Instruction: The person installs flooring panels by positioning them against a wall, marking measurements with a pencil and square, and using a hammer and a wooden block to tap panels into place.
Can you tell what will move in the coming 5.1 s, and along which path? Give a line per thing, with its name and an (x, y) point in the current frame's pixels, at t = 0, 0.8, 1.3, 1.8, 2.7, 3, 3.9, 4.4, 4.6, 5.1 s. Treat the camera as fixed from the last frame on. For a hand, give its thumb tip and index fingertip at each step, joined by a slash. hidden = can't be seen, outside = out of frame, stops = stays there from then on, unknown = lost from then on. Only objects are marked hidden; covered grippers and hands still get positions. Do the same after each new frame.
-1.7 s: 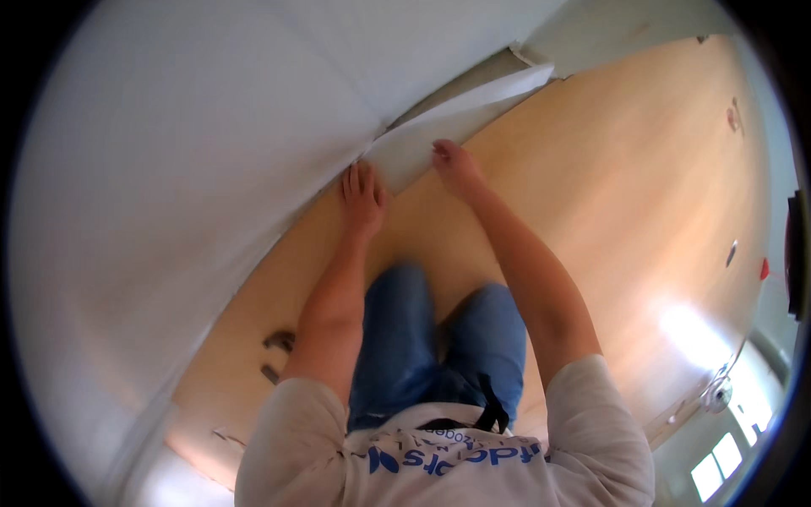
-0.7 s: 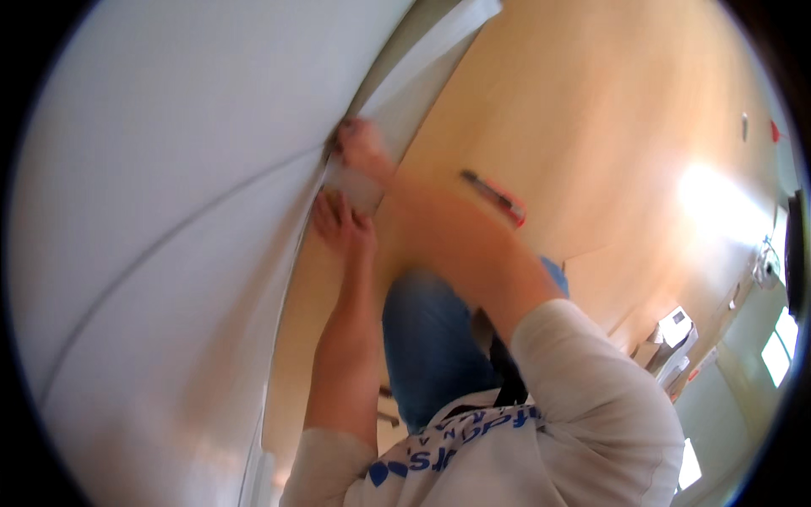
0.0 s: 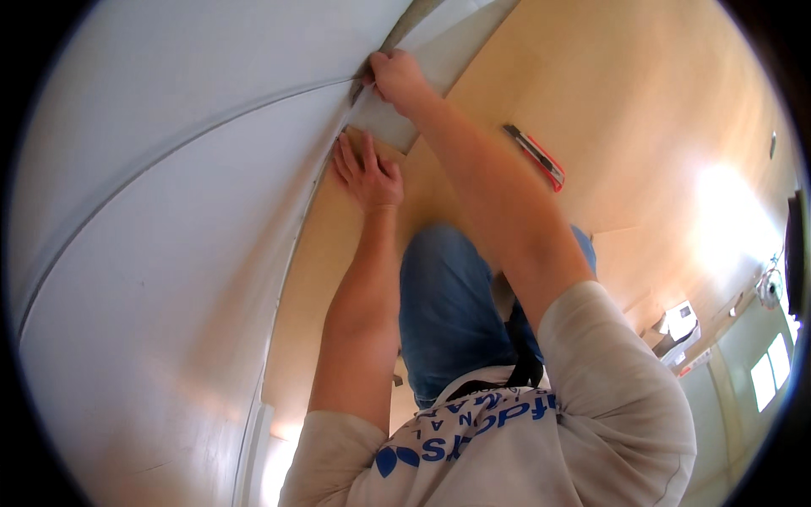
white foam underlay sheet: (446, 48) (449, 37) (447, 40) (452, 30) (447, 12) stops
left hand: (382, 158)/(367, 130) (384, 156)/(368, 131) (384, 158)/(370, 133) (382, 154)/(369, 128) (360, 151)/(340, 133) (419, 232)/(412, 221) (383, 316)/(365, 317) (368, 284)/(344, 278) (358, 242)/(332, 246) (376, 250)/(359, 227)
right hand: (371, 63)/(369, 76) (374, 63)/(382, 72) (381, 57)/(379, 75) (372, 74)/(379, 75) (685, 366)/(687, 366) (614, 331)/(617, 328) (621, 236)/(623, 220) (610, 293)/(612, 281) (613, 297)/(615, 286) (579, 335)/(584, 323)

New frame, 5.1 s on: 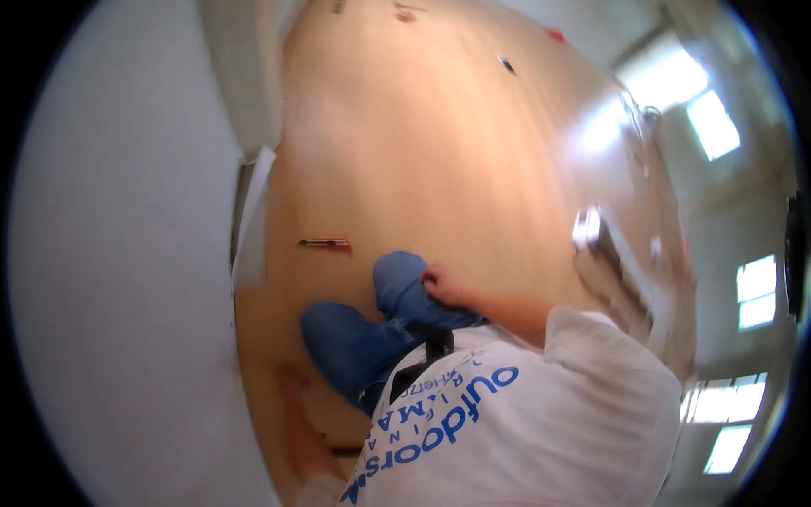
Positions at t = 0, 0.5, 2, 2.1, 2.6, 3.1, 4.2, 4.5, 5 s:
red utility knife: (326, 243) (326, 243) (326, 243) (326, 243) (290, 227) (288, 297) (369, 424) (392, 452) (392, 475)
claw hammer: (316, 445) (316, 445) (316, 445) (316, 445) (316, 445) (316, 445) (316, 445) (316, 445) (340, 462)
light wood flooring plank: (508, 316) (508, 316) (500, 276) (534, 278) (620, 223) (555, 121) (308, 342) (292, 302) (282, 337)
left hand: (307, 374)/(289, 367) (284, 349)/(273, 340) (249, 305)/(243, 303) (283, 273)/(278, 272) (302, 233)/(300, 221) (296, 295)/(292, 295) (343, 431)/(335, 425) (370, 419)/(368, 425) (344, 449)/(340, 464)
right hand: (425, 284)/(423, 278) (493, 423)/(492, 423) (540, 312)/(532, 307) (569, 318)/(563, 312) (673, 267)/(670, 252) (665, 112)/(653, 93) (296, 269)/(292, 250) (295, 232)/(296, 220) (281, 260)/(282, 249)

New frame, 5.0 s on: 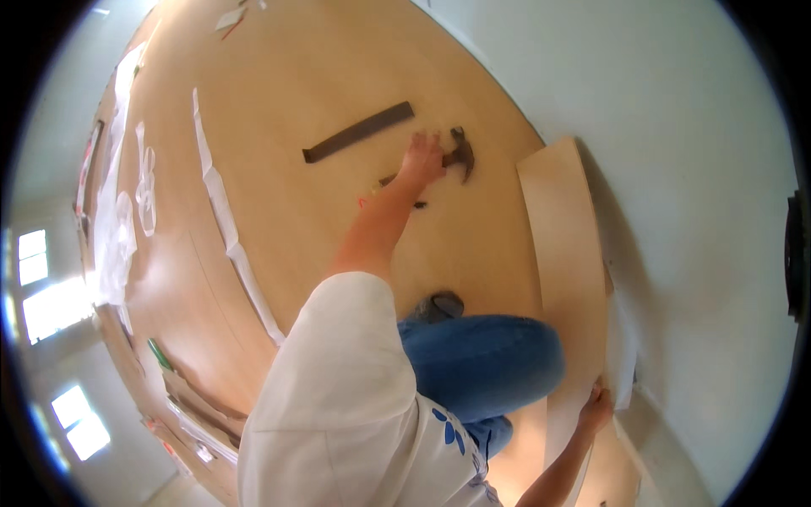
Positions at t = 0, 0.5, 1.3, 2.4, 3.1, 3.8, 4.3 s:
red utility knife: (370, 200) (370, 200) (400, 246) hidden (304, 289) stops
claw hammer: (446, 158) (382, 159) hidden hidden (300, 260) stops
dark flat metal pull bar: (359, 132) (334, 159) hidden (263, 263) stops
light wood flooring plank: (573, 304) (552, 243) (556, 313) stops
left hand: (442, 171)/(438, 145) (380, 171)/(374, 153) (405, 240)/(403, 224) (255, 339)/(247, 330) (255, 205)/(257, 200) (263, 79)/(253, 79) (267, 89)/(259, 84)
right hand: (596, 385)/(597, 393) (599, 313)/(604, 322) (536, 343)/(542, 338) unknown

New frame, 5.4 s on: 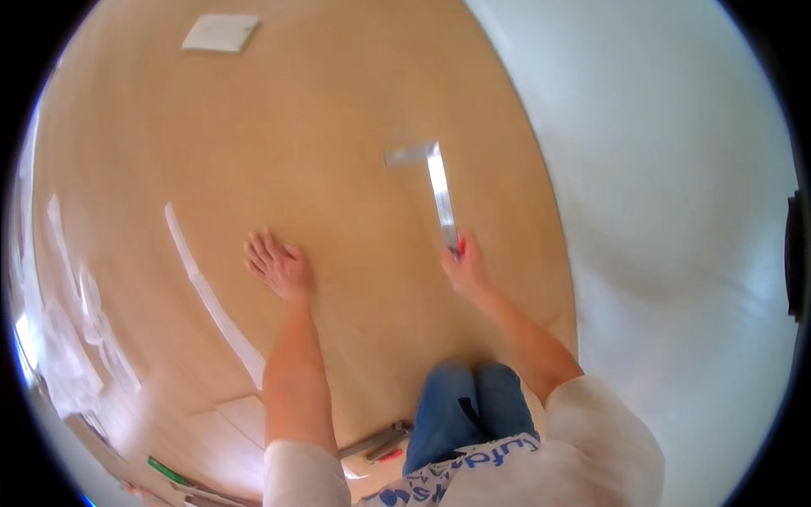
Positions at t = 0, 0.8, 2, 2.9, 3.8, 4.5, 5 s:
light wood flooring plank: (550, 368) (550, 368) (550, 368) (550, 368) (574, 336) (562, 333) (569, 337)
red carpenter pencil: (460, 246) hidden (549, 439) (596, 461) (605, 420) stops
metal try square: (437, 180) (533, 459) (530, 388) (549, 426) stops
left hand: (285, 246)/(262, 229) (569, 409)/(584, 392) unknown
right hand: (444, 248)/(452, 242) (515, 468)/(510, 469) (517, 430)/(511, 433) (578, 458)/(573, 459) (586, 411)/(585, 411) stops

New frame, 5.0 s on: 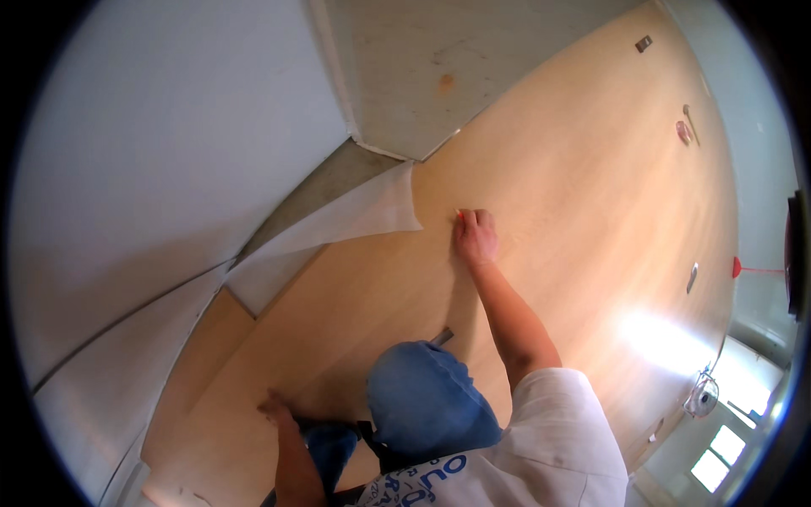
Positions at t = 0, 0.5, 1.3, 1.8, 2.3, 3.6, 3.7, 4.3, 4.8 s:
light wood flooring plank: (308, 317) (300, 319) (305, 341) (310, 322) (280, 347) (275, 355) (275, 355) (275, 355) (283, 350)
red carpenter pencil: (460, 218) (456, 216) hidden hidden (328, 306) (283, 295) (283, 295) (288, 300) (296, 301)
left hand: (267, 387)/(257, 406) (287, 408)/(267, 392) (303, 395)/(271, 405) (303, 385)/(275, 397) (301, 388)/(275, 398) unknown
right hand: (460, 217)/(463, 214) (456, 213)/(460, 212) (494, 205)/(502, 197) (502, 192)/(513, 187) (296, 289)/(289, 268) (270, 307)/(271, 304) (270, 307)/(271, 305) (274, 310)/(273, 309) (284, 315)/(283, 315)

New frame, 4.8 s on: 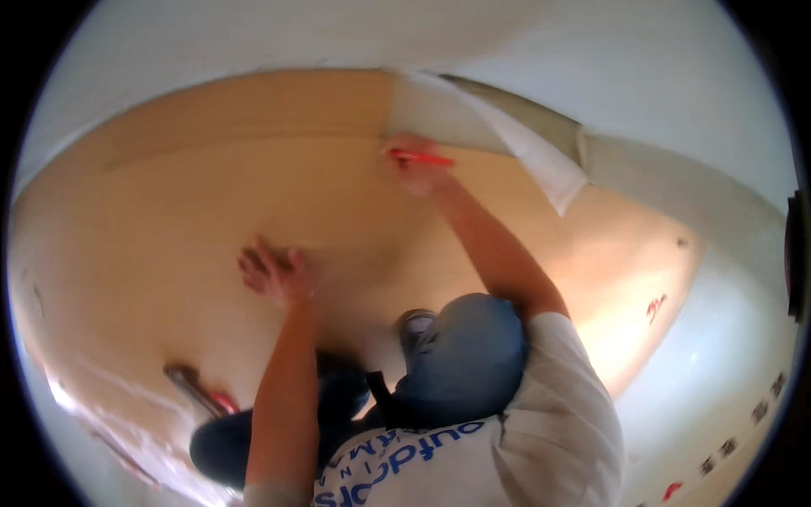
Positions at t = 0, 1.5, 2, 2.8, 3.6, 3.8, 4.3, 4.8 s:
light wood flooring plank: (342, 190) (396, 135) (383, 137) (309, 135) (306, 138) (306, 138) (302, 130) (295, 202)
red carpenter pencil: (421, 157) (485, 187) (502, 190) (431, 92) (430, 97) (428, 99) (397, 99) (370, 226)
left hand: (292, 248)/(253, 240) (241, 198)/(210, 184) (245, 213)/(220, 195) (250, 212)/(226, 193) (249, 214)/(226, 193) (249, 213)/(226, 192) (251, 211)/(228, 190) (272, 240)/(301, 218)
right hand: (388, 157)/(387, 156) (494, 170)/(509, 156) (502, 175)/(515, 160) (394, 88)/(398, 84) (397, 89)/(397, 89) (397, 91)/(397, 92) (416, 102)/(418, 76) (407, 228)/(412, 214)

